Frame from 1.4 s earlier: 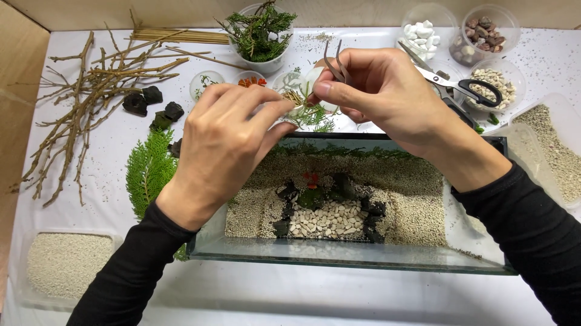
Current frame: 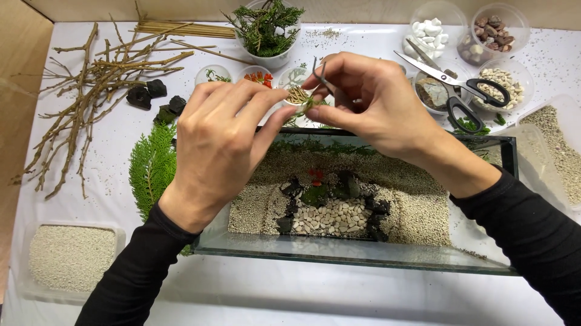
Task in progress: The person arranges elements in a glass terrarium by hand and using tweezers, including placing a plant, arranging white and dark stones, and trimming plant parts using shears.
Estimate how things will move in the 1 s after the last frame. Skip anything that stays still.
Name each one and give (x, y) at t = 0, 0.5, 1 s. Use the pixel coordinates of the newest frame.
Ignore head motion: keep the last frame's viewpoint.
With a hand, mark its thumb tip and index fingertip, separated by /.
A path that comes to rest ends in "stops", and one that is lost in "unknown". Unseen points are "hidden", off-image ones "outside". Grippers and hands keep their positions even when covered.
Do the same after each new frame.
left hand: (297, 107)/(283, 94) (289, 111)/(285, 109) (287, 112)/(281, 109)
right hand: (309, 116)/(316, 90) (305, 121)/(300, 94) (306, 116)/(311, 103)

